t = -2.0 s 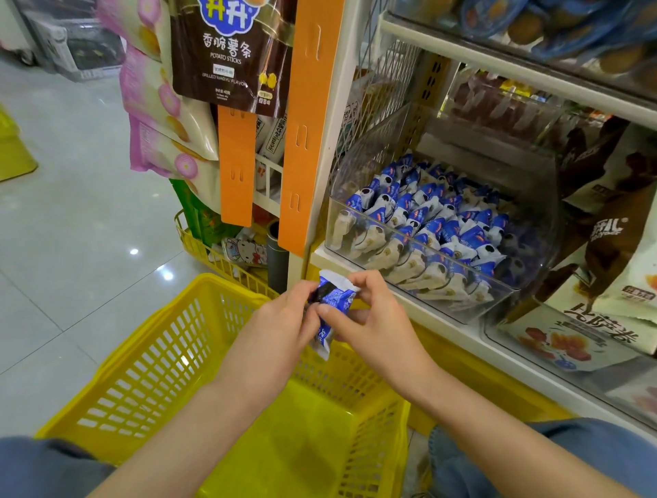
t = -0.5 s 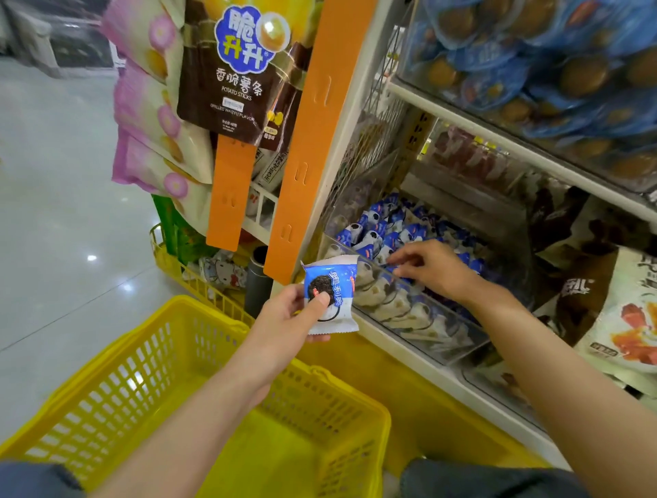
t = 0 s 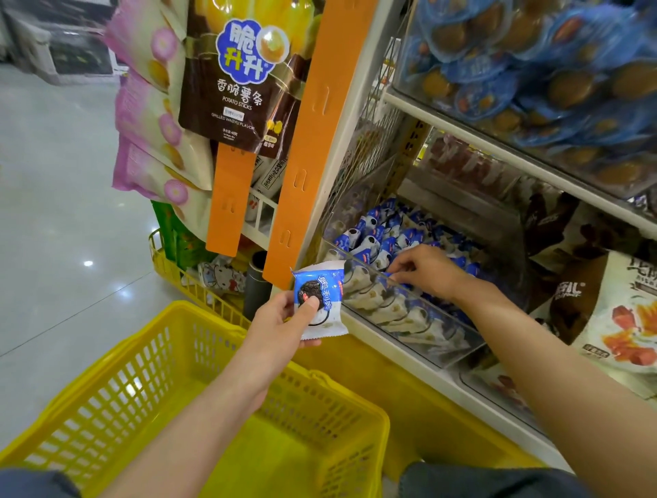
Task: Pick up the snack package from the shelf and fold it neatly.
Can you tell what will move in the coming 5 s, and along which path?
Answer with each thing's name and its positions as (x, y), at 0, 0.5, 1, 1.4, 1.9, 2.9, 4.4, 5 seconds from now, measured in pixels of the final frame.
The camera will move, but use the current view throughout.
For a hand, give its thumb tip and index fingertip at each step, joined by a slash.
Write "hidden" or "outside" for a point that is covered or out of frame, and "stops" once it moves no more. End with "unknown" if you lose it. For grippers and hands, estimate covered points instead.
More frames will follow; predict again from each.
blue and white cookie packet: (320, 300) (293, 273) (333, 308) (410, 231) (387, 286) hidden hidden hidden
blue and white cookie packet: (376, 294) (374, 282) (329, 373) (324, 333) (320, 330) (319, 333) (326, 355) (325, 357)
left hand: (313, 294)/(320, 293) (277, 268)/(315, 275) (321, 294)/(340, 297) (329, 300)/(335, 299) (322, 298)/(325, 296) (324, 314)/(322, 302) (313, 313)/(319, 330) (324, 320)/(325, 328)
right hand: (387, 278)/(384, 274) (394, 256)/(388, 258) (336, 295)/(342, 307) (416, 223)/(422, 223) (384, 266)/(398, 273) (336, 315)/(336, 299) (326, 326)/(329, 324) (333, 328)/(332, 326)

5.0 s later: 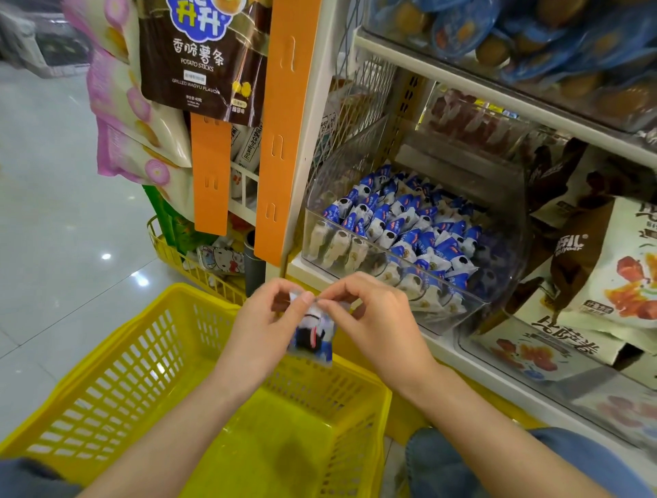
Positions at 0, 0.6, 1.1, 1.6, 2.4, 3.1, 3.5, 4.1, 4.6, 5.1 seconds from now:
blue and white cookie packet: (311, 329) (305, 291) (309, 311) (309, 311) (312, 295) (309, 273) (310, 263) (300, 278) (337, 243) (376, 255)
blue and white cookie packet: hidden hidden hidden hidden hidden hidden (383, 271) (328, 321) (319, 310) (301, 293)
left hand: (310, 292)/(310, 300) (296, 284)/(313, 280) (325, 316)/(311, 291) (304, 304)/(309, 296) (316, 300)/(323, 286) (318, 277)/(323, 266) (321, 265)/(324, 254) (321, 265)/(340, 266) (337, 288)/(340, 270) (311, 270)/(316, 263)
right hand: (318, 299)/(316, 298) (327, 284)/(330, 272) (317, 296)/(323, 306) (316, 297)/(320, 298) (295, 322)/(311, 273) (393, 231)/(385, 231) (392, 253)/(390, 251) (338, 274)/(335, 275) (358, 235)/(349, 237) (381, 242)/(407, 249)

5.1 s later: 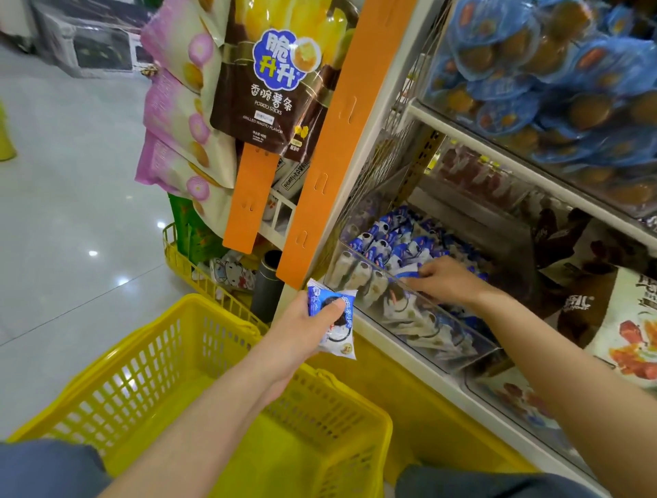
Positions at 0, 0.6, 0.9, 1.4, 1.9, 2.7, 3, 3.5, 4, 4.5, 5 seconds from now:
blue and white cookie packet: (332, 319) (337, 319) (340, 328) (335, 349) (351, 325) (340, 363) (345, 352) (330, 316) (343, 326) (335, 337) (343, 330)
left hand: (345, 299)/(346, 292) (352, 304)/(347, 290) (347, 320)/(348, 302) (338, 306)/(341, 325) (352, 329)/(341, 320) (338, 323)/(342, 338) (335, 318)/(334, 331) (321, 309)/(333, 311) (334, 322)/(339, 306) (321, 319)/(335, 312) (355, 333)/(359, 321)
right hand: (400, 278)/(426, 289) (400, 245)/(406, 257) (356, 292)/(349, 292) (346, 309)/(348, 327) (372, 304)/(371, 309) (337, 327)/(342, 332) (351, 318)/(351, 321) (337, 340)/(335, 333) (346, 319)/(351, 319) (340, 323)/(346, 326) (358, 312)/(354, 299)

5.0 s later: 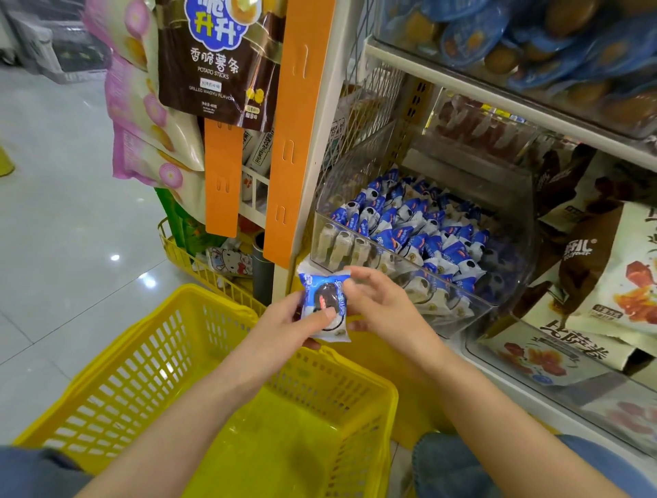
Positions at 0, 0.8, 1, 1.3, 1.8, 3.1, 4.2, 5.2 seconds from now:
blue and white cookie packet: (325, 304) (333, 284) (334, 285) (338, 281) (315, 276) (408, 247) hidden hidden
blue and white cookie packet: hidden (414, 259) (418, 262) (431, 263) (356, 323) (350, 315) (339, 333) (346, 313)
left hand: (336, 306)/(342, 293) (341, 285)/(339, 271) (341, 287)/(339, 274) (344, 282)/(344, 275) (312, 267)/(342, 270) (355, 297)/(349, 291) (346, 318)/(342, 305) (354, 327)/(344, 309)
right hand: (339, 284)/(336, 271) (419, 260)/(421, 255) (416, 270)/(421, 269) (433, 238)/(433, 238) (373, 298)/(377, 294) (395, 246)/(418, 253) (340, 298)/(340, 303) (364, 284)/(365, 290)

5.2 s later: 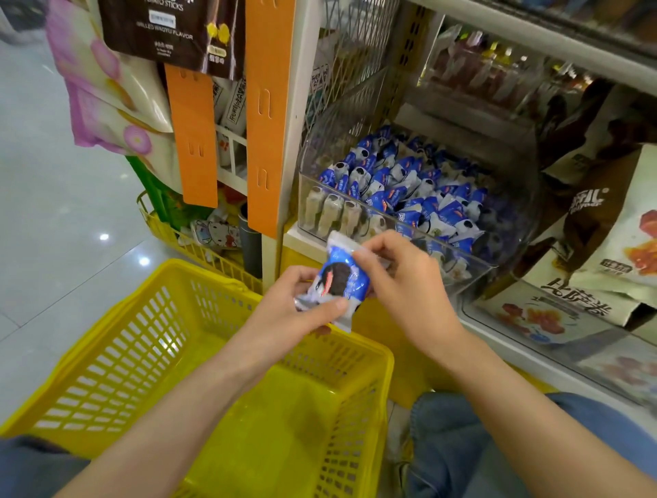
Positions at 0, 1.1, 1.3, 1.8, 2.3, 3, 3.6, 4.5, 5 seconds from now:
blue and white cookie packet: (337, 281) (320, 319) (335, 285) (303, 262) (323, 286) (318, 294) (319, 297) (319, 302) (333, 267)
left hand: (345, 295)/(335, 277) (317, 271)/(320, 294) (303, 262)/(299, 276) (292, 256)/(313, 256) (316, 283)/(311, 262) (313, 278)/(315, 272) (300, 283)/(307, 264) (325, 306)/(329, 264) (335, 264)/(342, 257)
right hand: (354, 249)/(356, 256) (317, 277)/(324, 283) (332, 261)/(333, 263) (310, 286)/(309, 269) (331, 268)/(328, 273) (315, 283)/(309, 276) (307, 299)/(307, 272) (329, 293)/(330, 251) (425, 193)/(415, 190)

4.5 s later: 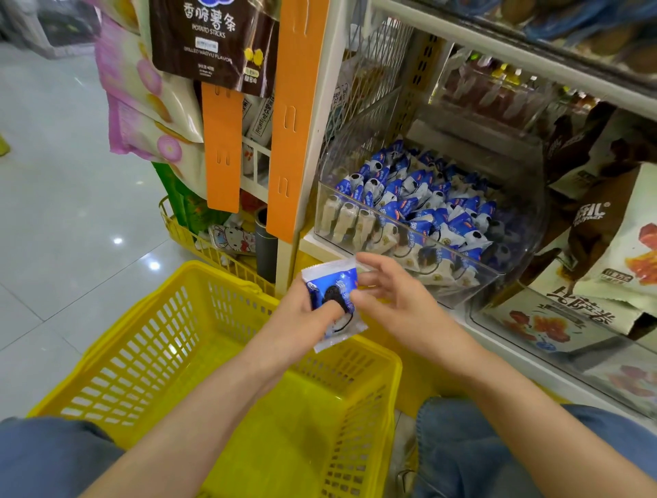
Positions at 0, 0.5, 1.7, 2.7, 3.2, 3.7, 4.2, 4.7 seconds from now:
blue and white cookie packet: (335, 302) (348, 270) (358, 265) (473, 213) (436, 240) (432, 253) hidden hidden
blue and white cookie packet: hidden hidden (394, 263) (358, 270) (355, 265) (360, 270) (367, 289) (362, 300)
left hand: (340, 306)/(344, 267) (351, 267)/(357, 261) (353, 242)/(385, 259) (374, 259)/(374, 250) (369, 253)/(364, 239) (375, 260)/(368, 245) (375, 267)/(375, 257) (374, 276)/(372, 273)
right hand: (344, 294)/(346, 255) (437, 203)/(427, 200) (400, 248)/(404, 249) (469, 191)/(484, 179) (424, 230)/(434, 233) (414, 223)/(425, 233) (418, 195)/(410, 192) (368, 272)/(366, 277)

